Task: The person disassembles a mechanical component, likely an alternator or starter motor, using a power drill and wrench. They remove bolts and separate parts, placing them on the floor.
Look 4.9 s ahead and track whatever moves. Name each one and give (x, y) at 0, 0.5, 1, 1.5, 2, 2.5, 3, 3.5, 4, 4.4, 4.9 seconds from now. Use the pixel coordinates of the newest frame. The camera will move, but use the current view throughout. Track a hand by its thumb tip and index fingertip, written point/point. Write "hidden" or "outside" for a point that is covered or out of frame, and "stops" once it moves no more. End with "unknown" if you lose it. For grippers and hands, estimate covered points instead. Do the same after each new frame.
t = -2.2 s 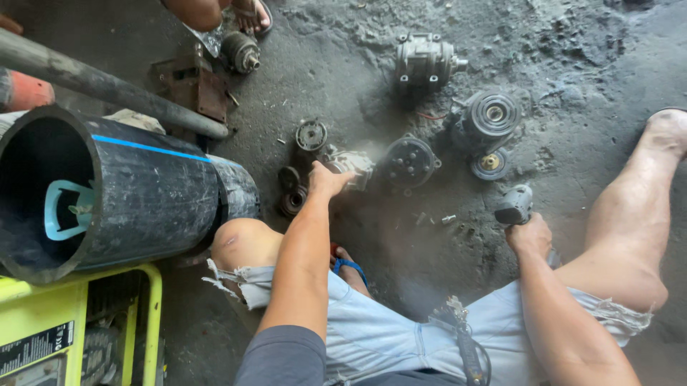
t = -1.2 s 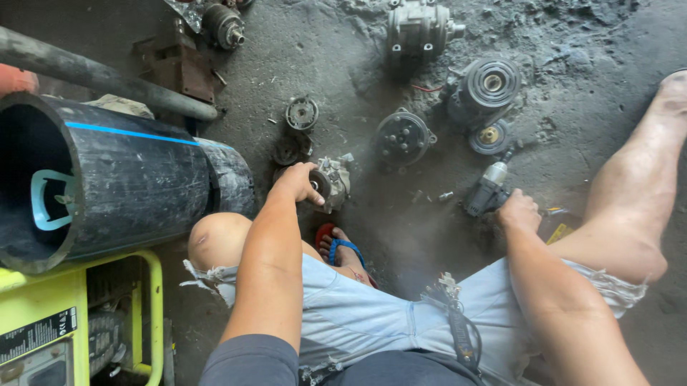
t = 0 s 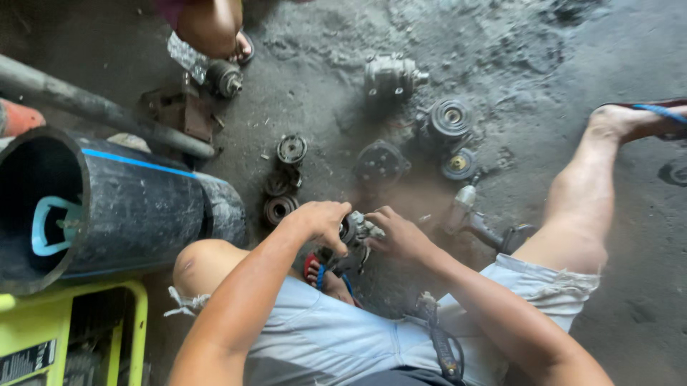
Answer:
silver compressor with small black pulley: (354, 231) (337, 186) (334, 186) (334, 188) (335, 186) (335, 187) (337, 186) (335, 186) (333, 187) (336, 192) (332, 193)
left hand: (341, 253)/(341, 218) (348, 206)/(326, 182) (344, 196)/(324, 183) (345, 196)/(326, 181) (347, 196)/(328, 180) (346, 197)/(326, 180) (347, 197)/(328, 181) (345, 197)/(327, 182) (341, 193)/(320, 173) (337, 218)/(321, 174) (332, 214)/(318, 170)
right hand: (369, 242)/(369, 218) (447, 157)/(462, 132) (430, 143)/(452, 96) (430, 145)/(452, 98) (407, 151)/(412, 126) (425, 88)/(467, 33) (433, 134)/(467, 97) (434, 137)/(477, 103) (392, 244)/(394, 212) (351, 235)/(335, 199) (433, 230)/(433, 217)

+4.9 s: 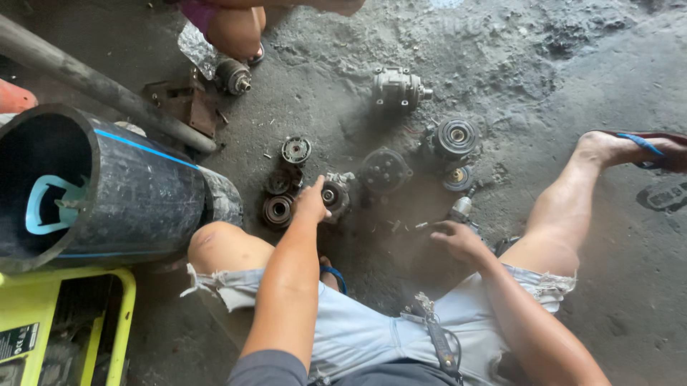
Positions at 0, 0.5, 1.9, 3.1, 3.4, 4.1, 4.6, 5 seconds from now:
left hand: (332, 216)/(321, 172) (342, 200)/(311, 169) (336, 198)/(310, 174) (337, 209)/(317, 167) (341, 215)/(337, 202) (334, 200)/(335, 173) (343, 197)/(345, 168) (343, 197)/(345, 169)
right hand: (429, 237)/(430, 225) (415, 228)/(414, 218) (339, 188)/(334, 182) (406, 224)/(404, 209) (383, 221)/(384, 205) (382, 237)/(383, 222) (384, 241)/(385, 229) (384, 243)/(386, 229)

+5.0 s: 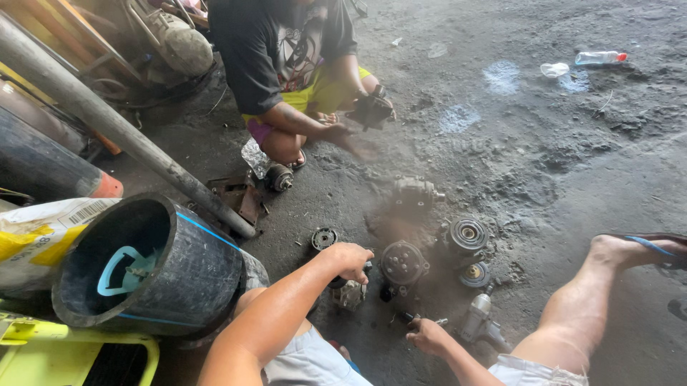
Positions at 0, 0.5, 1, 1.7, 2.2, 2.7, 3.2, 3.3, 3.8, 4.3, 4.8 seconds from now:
right hand: (403, 334)/(405, 321) (402, 336)/(405, 322) (402, 337)/(404, 323) (402, 336)/(403, 322) (402, 338)/(402, 322) (402, 339)/(402, 323) (403, 339)/(405, 325) (402, 338)/(405, 325) (403, 336)/(405, 321) (403, 338)/(405, 323) (417, 293)/(419, 286)

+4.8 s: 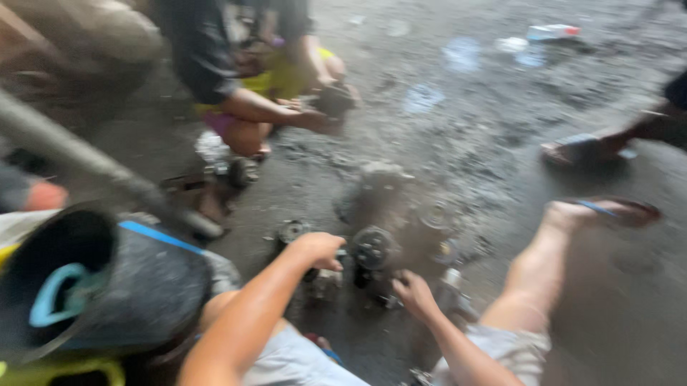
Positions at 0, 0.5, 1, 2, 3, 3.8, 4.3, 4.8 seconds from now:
silver compressor with small black pulley: (323, 281) (325, 272) (328, 267) (315, 264) stops
dark compressor with large ringed pulley: (432, 220) (432, 220) (432, 220) hidden (429, 231) (411, 255) (418, 252) (418, 252)
metal three-jaw gear puller: hidden (569, 148) (513, 193) (378, 237) (331, 269) (329, 264) (334, 266) (337, 266)
left hand: (337, 272)/(340, 245) (333, 262)/(335, 232) (331, 264)/(331, 240) (374, 221)/(373, 228) (337, 282)/(334, 275) (332, 274)/(329, 267) (335, 275)/(332, 268) (336, 276)/(334, 269)
right hand: (391, 278)/(393, 270) (502, 183)/(528, 182) (521, 161)/(537, 162) (405, 214)/(404, 218) (418, 235)/(432, 195) (404, 267)/(412, 241) (428, 316)/(423, 305) (503, 310)/(508, 305)

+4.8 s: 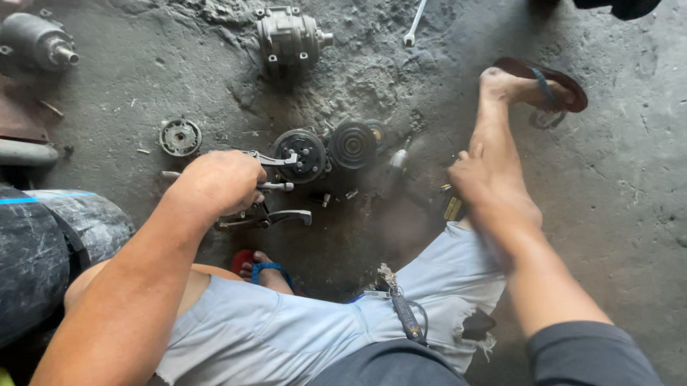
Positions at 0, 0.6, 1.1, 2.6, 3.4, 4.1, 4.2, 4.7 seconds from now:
cordless impact driver: (394, 177) (407, 167) (436, 180) stops
metal three-jaw gear puller: (258, 190) (259, 188) (257, 185) (299, 213) (302, 224) stops
left hand: (258, 200)/(253, 191) (262, 196)/(258, 186) (258, 195)/(260, 186) (318, 228)/(301, 224) (320, 232)/(304, 227) (316, 236)/(300, 231) stops
right hand: (434, 184)/(438, 178) (392, 196)/(387, 186) (394, 193)/(395, 188) (315, 220)/(318, 211) (317, 223)/(314, 212) (312, 231)/(306, 220) (310, 233)/(305, 220) (311, 226)/(308, 216)

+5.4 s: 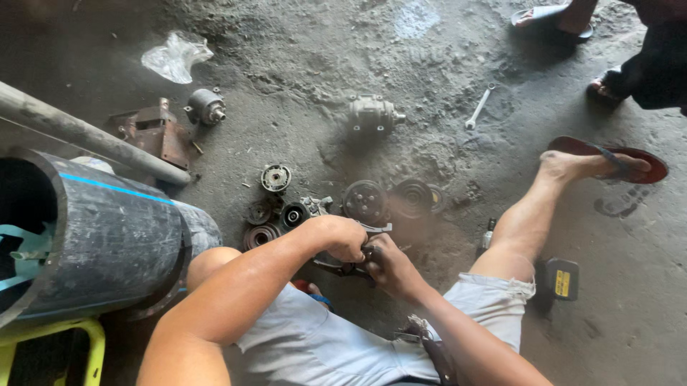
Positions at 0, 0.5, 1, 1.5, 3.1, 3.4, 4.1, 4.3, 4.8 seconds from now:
metal three-jaw gear puller: (355, 250) (353, 252) (349, 248) (350, 248) (359, 247) (376, 231) (362, 240) (363, 239) (386, 246)
left hand: (358, 259)/(347, 256) (353, 264)/(343, 257) (351, 262)/(343, 254) (348, 260)/(343, 254) (357, 258)/(352, 250) (369, 241)/(365, 238) (361, 246)/(355, 243) (359, 247)/(351, 243) (400, 226)/(394, 239)
right hand: (369, 260)/(364, 249) (358, 262)/(359, 250) (357, 261)/(359, 252) (358, 263)/(359, 245) (369, 253)/(369, 238) (374, 226)/(364, 220) (368, 249)/(370, 230) (375, 247)/(376, 238) (411, 257)/(396, 234)

